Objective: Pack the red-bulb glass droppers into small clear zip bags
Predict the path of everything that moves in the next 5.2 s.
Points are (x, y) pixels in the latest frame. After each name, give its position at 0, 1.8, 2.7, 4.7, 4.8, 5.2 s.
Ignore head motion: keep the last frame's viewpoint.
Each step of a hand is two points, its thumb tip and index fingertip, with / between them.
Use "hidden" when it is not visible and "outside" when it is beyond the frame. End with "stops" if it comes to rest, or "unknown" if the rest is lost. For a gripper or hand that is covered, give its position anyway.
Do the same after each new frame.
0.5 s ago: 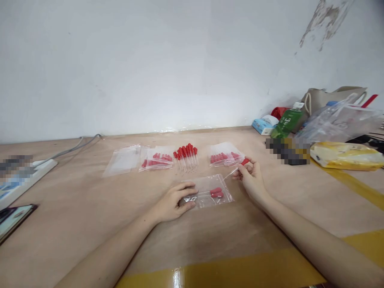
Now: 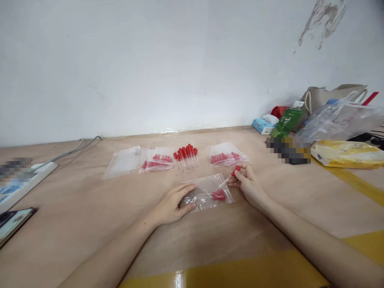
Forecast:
red-bulb glass dropper: (228, 179) (207, 189) hidden hidden hidden hidden
red-bulb glass dropper: hidden (210, 154) (219, 182) (202, 183) stops
red-bulb glass dropper: hidden (202, 159) (202, 159) (203, 157) (207, 156) (240, 168)
right hand: (233, 170)/(237, 167) (209, 152)/(206, 144) (229, 175)/(228, 173) (197, 151)/(202, 144) (204, 151)/(208, 143) (241, 164)/(248, 157)

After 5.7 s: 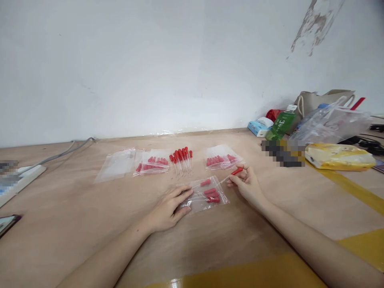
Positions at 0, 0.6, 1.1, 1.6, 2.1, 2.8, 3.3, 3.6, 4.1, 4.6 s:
small clear zip bag: (203, 195) (203, 195) (205, 197) (222, 182) (208, 157) (211, 158) stops
small clear zip bag: (117, 164) (117, 164) (117, 164) (117, 164) (116, 163) (115, 149) (191, 191) (192, 193) (197, 196) (198, 195)
red-bulb glass dropper: (229, 177) (214, 186) hidden hidden hidden hidden hidden hidden hidden hidden
red-bulb glass dropper: hidden hidden hidden hidden hidden (192, 161) (192, 161) (192, 160) (230, 170) (225, 175)
left hand: (189, 208)/(196, 191) (189, 208)/(195, 190) (189, 208)/(196, 189) (157, 172)/(154, 166) (126, 171)/(124, 167) (123, 162)/(121, 154) (185, 216)/(196, 206) (186, 219)/(197, 209) (190, 214)/(199, 205) (191, 211)/(198, 194)
right hand: (229, 175)/(238, 167) (218, 185)/(218, 182) (216, 183)/(217, 180) (239, 169)/(241, 172) (216, 149)/(220, 150) (226, 155)/(228, 153) (195, 162)/(194, 164) (188, 156)/(190, 157) (228, 171)/(236, 152) (225, 172)/(234, 165)

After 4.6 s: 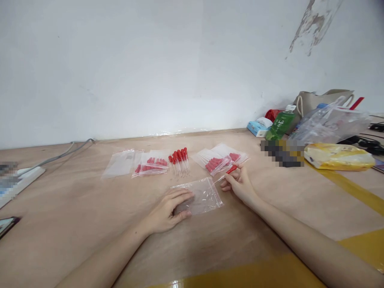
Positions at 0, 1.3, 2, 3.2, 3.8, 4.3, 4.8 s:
red-bulb glass dropper: (224, 176) (197, 202) (197, 202) (197, 202) (197, 202) hidden hidden
red-bulb glass dropper: hidden (186, 160) (188, 160) (217, 186) (202, 198) (199, 198) hidden
right hand: (224, 173)/(233, 165) (217, 181)/(221, 183) (187, 159)/(186, 160) (225, 177)/(229, 175) (212, 195)/(210, 191) (213, 198)/(209, 193) (199, 166)/(197, 165)

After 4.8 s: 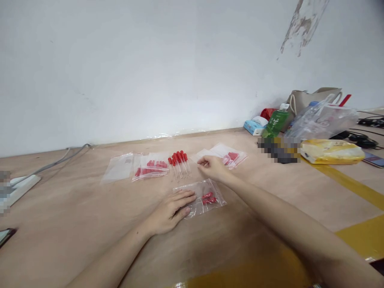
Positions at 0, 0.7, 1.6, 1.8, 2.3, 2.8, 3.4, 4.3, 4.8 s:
red-bulb glass dropper: hidden hidden (222, 181) (210, 187) (204, 192) (199, 196) hidden hidden hidden
red-bulb glass dropper: hidden hidden hidden hidden hidden (189, 167) (189, 165) (230, 175) (224, 180)
left hand: (189, 209)/(198, 198) (190, 211)/(198, 199) (189, 210)/(196, 192) (190, 210)/(195, 191) (190, 210)/(194, 191) (191, 211)/(196, 195) (190, 212)/(196, 199) (190, 211)/(194, 201) (190, 211)/(194, 196)
right hand: (199, 167)/(197, 166) (192, 160)/(192, 155) (223, 178)/(227, 175) (218, 187)/(216, 185) (216, 186)/(215, 181) (215, 177)/(212, 172) (186, 164)/(189, 158) (228, 174)/(235, 171) (228, 176)/(231, 177)

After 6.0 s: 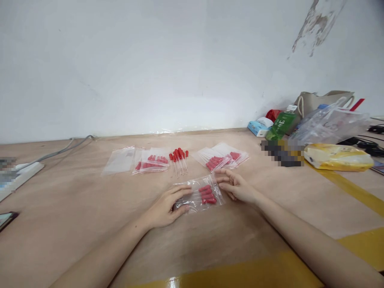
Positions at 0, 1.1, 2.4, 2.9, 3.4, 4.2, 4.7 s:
small clear zip bag: (199, 194) (198, 195) (200, 195) (203, 195) (209, 180) (206, 158) (208, 157)
small clear zip bag: (119, 161) (119, 161) (119, 161) (119, 161) (119, 161) (119, 160) (147, 169)
red-bulb glass dropper: (187, 162) (213, 155) (202, 187) (199, 188) hidden hidden hidden
left hand: (189, 206)/(195, 191) (188, 207)/(194, 189) (188, 206)/(193, 184) (188, 208)/(196, 192) (183, 196)/(188, 182) (127, 168)/(126, 167) unknown
right hand: (219, 185)/(215, 174) (211, 152)/(215, 139) (210, 185)/(208, 188) (214, 176)/(215, 178) (224, 174)/(227, 178) (216, 157)/(217, 155) (184, 163)/(186, 154)

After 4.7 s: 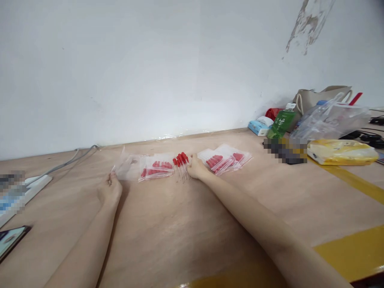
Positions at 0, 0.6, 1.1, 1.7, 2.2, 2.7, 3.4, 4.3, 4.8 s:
small clear zip bag: (152, 175) (209, 189) (210, 201) (211, 198) (211, 198) stops
red-bulb glass dropper: (188, 166) (231, 164) (243, 175) (223, 189) (221, 191) (207, 198) stops
red-bulb glass dropper: hidden hidden hidden hidden hidden hidden (190, 167) (190, 167) (232, 168)
right hand: (189, 167)/(190, 157) (224, 168)/(236, 149) (239, 168)/(244, 158) (232, 190)/(231, 186) (229, 194)/(228, 189) (218, 195)/(217, 195) (225, 185)/(234, 189) (188, 164)/(191, 168) (228, 168)/(238, 152)

